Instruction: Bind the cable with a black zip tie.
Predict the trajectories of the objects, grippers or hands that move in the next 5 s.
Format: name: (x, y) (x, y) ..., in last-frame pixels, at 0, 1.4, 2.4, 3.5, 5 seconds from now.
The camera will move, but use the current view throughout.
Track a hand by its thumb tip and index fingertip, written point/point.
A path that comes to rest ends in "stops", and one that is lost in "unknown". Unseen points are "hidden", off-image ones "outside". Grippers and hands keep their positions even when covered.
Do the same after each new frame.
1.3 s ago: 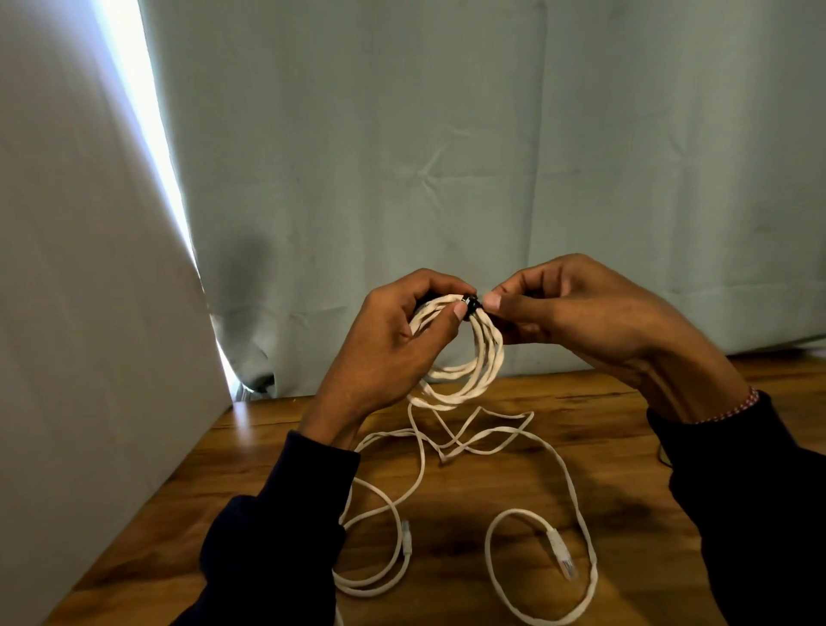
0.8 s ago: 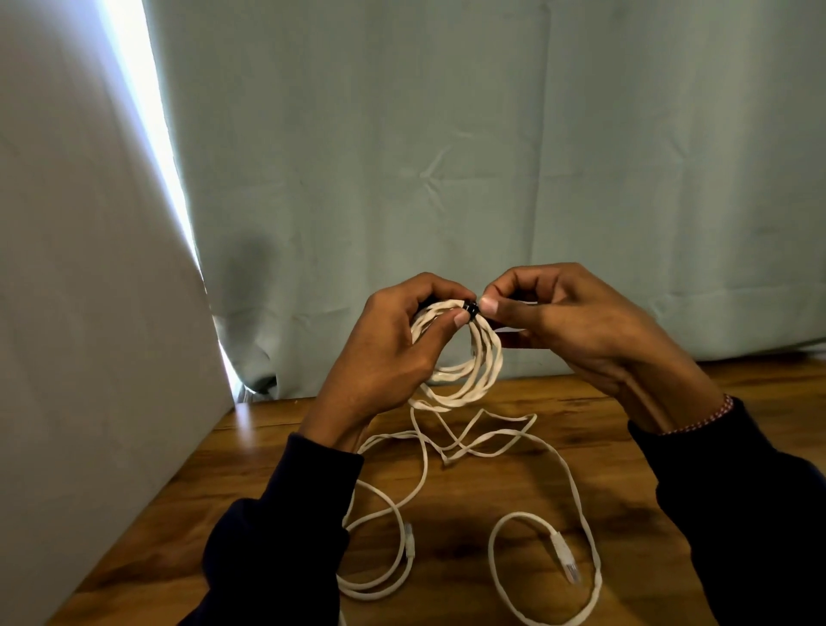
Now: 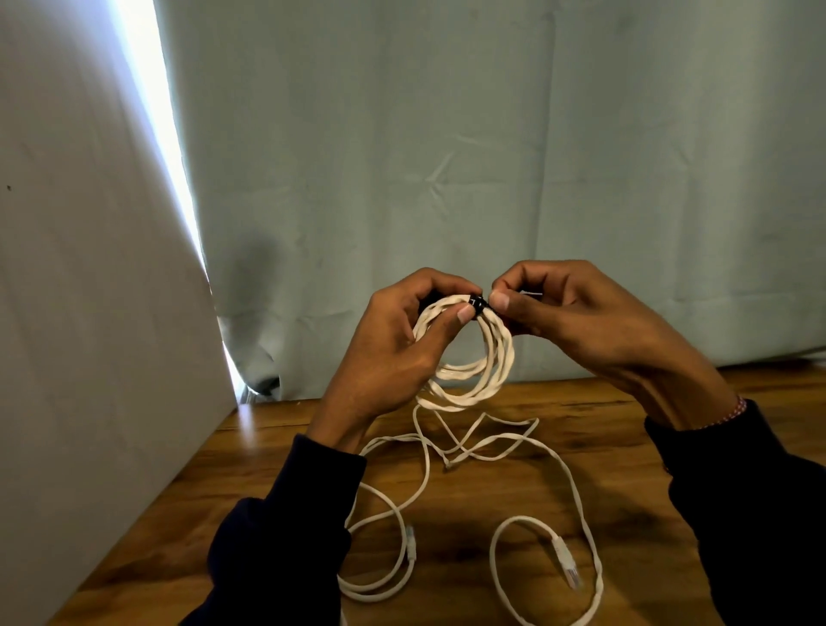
coiled white cable: (465, 352) (462, 357) (458, 359) (468, 377) (457, 327)
black zip tie: (478, 305) (478, 309) (473, 311) (484, 334) (439, 283)
left hand: (468, 306)/(476, 287) (468, 311)/(477, 295) (463, 313)/(472, 305) (487, 342)/(457, 273) (425, 318)/(428, 303)
right hand: (493, 296)/(482, 307) (495, 300)/(483, 299) (490, 266)/(490, 270) (466, 301)/(468, 302) (473, 304)/(447, 318)

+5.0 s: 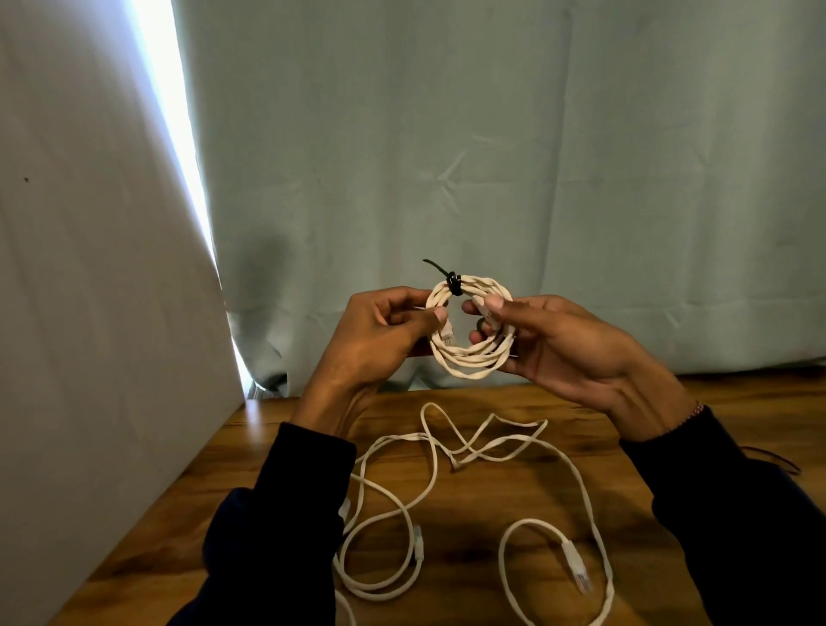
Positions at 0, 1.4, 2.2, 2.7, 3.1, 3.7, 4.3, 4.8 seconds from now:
coiled white cable: (470, 327) (477, 305) (449, 319) (433, 310) (427, 306) (433, 315) (443, 332) (435, 345)
black zip tie: (453, 281) (495, 262) (485, 289) (479, 308) (475, 306) (479, 326) (487, 350) (472, 371)
left hand: (438, 317)/(441, 301) (433, 293)/(460, 293) (430, 283)/(452, 286) (416, 269)/(437, 275) (416, 260)/(427, 261) (423, 271)/(445, 272) (441, 283)/(461, 287) (453, 300)/(464, 301)
right hand: (487, 303)/(460, 317) (486, 327)/(473, 297) (491, 289)/(474, 270) (496, 281)/(494, 271) (485, 292)/(478, 281) (498, 322)/(509, 280) (505, 355)/(503, 303) (484, 362)/(496, 307)

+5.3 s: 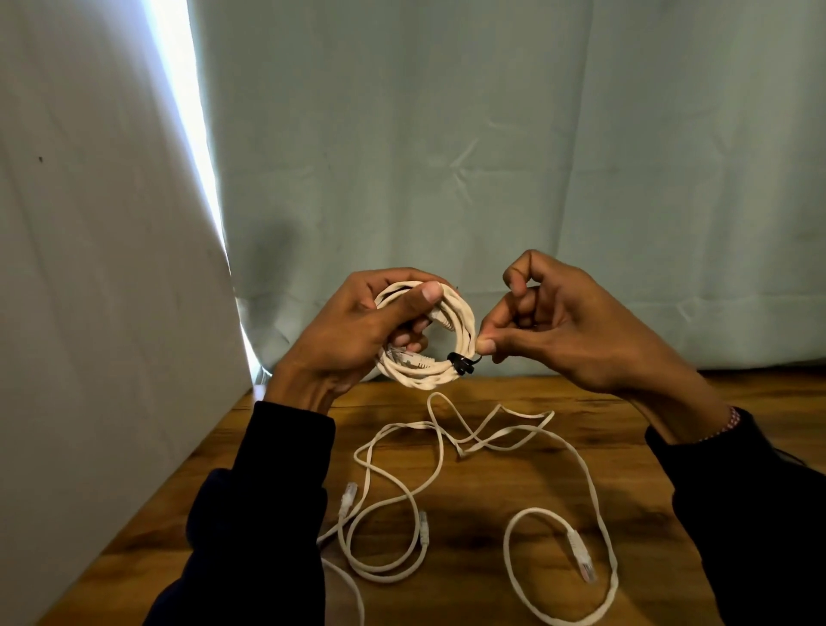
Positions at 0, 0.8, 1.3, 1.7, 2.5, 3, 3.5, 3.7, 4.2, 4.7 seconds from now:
coiled white cable: (426, 334) (420, 320) (425, 327) (442, 311) (457, 299) (464, 314) (461, 319) (468, 322) (470, 310) (520, 343)
black zip tie: (461, 364) (460, 339) (462, 352) (471, 322) (485, 275) (478, 280) (470, 281) (474, 284) (471, 268) (524, 301)
left hand: (439, 290)/(457, 299) (422, 272)/(442, 279) (428, 279)/(451, 288) (440, 283)/(447, 265) (436, 299)/(439, 306) (452, 310)/(447, 299) (442, 309)/(451, 301) (448, 307)/(458, 300) (445, 289)/(461, 290) (492, 292)/(524, 313)
right hand: (484, 343)/(506, 303) (489, 334)/(479, 329) (483, 338)/(480, 329) (480, 318)/(468, 291) (463, 320)/(460, 297) (481, 303)/(464, 293) (468, 307)/(480, 265) (474, 308)/(484, 271) (474, 297)/(450, 291) (568, 293)/(514, 321)

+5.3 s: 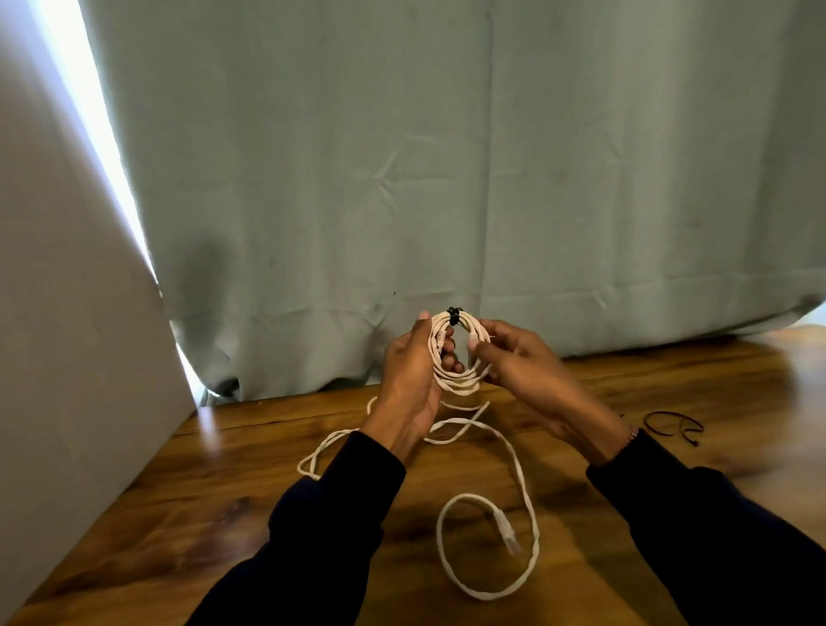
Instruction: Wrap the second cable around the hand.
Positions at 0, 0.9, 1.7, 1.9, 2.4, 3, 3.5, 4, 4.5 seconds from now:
coiled white cable: (458, 352) (563, 405) (554, 407) stops
black zip tie: (454, 316) (566, 392) hidden hidden hidden hidden hidden hidden hidden
long white ethernet cable: (503, 440) (512, 441) (416, 322) (426, 272) (377, 302) (358, 225) (344, 294) (341, 255) (355, 239)
left hand: (427, 317)/(457, 330) (474, 369)/(494, 367) (401, 340)/(415, 371) (395, 340)/(406, 360) (377, 300)/(384, 314) (342, 296)/(352, 319) (346, 299)/(359, 298) (308, 276)/(339, 297) (335, 308)/(347, 308)
right hand: (471, 339)/(457, 326) (572, 392)/(596, 405) (419, 311)/(418, 320) (469, 236)/(454, 251) (395, 287)/(378, 192) (431, 184)/(410, 217) (367, 290)/(356, 279) (378, 282)/(365, 210) (405, 208)/(416, 213)

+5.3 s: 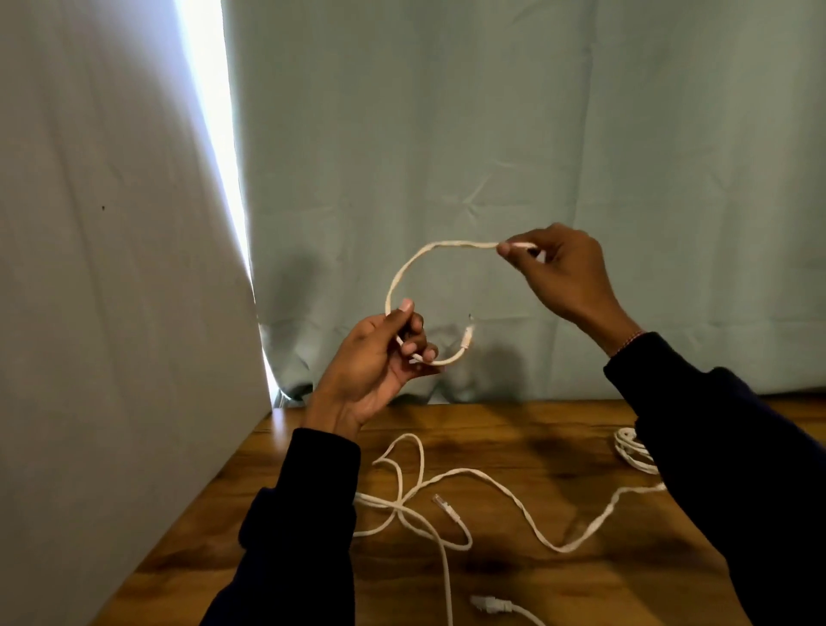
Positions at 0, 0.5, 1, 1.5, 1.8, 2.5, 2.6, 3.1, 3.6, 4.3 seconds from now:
long white ethernet cable: (445, 244) (421, 306) (420, 259) (406, 337) (431, 348) (430, 383) (429, 384) (448, 337) (438, 362) (430, 365)
left hand: (411, 306)/(425, 332) (407, 280)/(462, 330) (385, 260)/(484, 310) (414, 277)/(480, 289) (440, 300)/(498, 296) (428, 323)/(458, 305) (428, 325)/(457, 311) (455, 304)/(505, 352) (454, 300)/(498, 313) (442, 316)/(473, 332)
right hand: (503, 241)/(507, 235) (441, 289)/(437, 286) (443, 284)/(442, 295) (458, 357)/(447, 358) (462, 364)/(457, 370) (459, 429)/(448, 421) (461, 408)/(446, 403) (483, 302)/(479, 288) (473, 359)/(454, 352) (455, 393)/(436, 382)

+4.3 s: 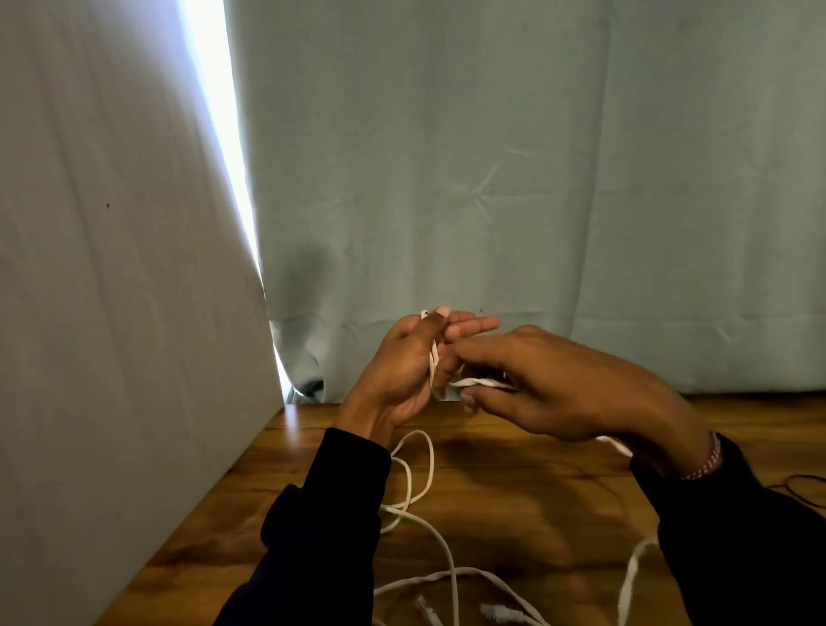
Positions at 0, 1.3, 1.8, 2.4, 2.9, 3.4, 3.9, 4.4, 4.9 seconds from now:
long white ethernet cable: (435, 361) (448, 348) (437, 348) (477, 358) (475, 361) (446, 330) (420, 338) (443, 350) (474, 351)
left hand: (448, 310)/(481, 327) (467, 303)/(495, 283) (447, 298)/(461, 281) (479, 290)/(515, 368) (516, 316)/(532, 375) (464, 295)/(504, 292) (426, 281)/(436, 288) (448, 302)/(470, 335) (500, 316)/(520, 359)
right hand: (460, 391)/(440, 380) (455, 402)/(448, 393) (469, 398)/(446, 384) (491, 363)/(486, 341) (509, 293)/(494, 287) (488, 383)/(461, 357) (445, 413)/(443, 407) (456, 334)/(467, 308) (513, 290)/(477, 250)

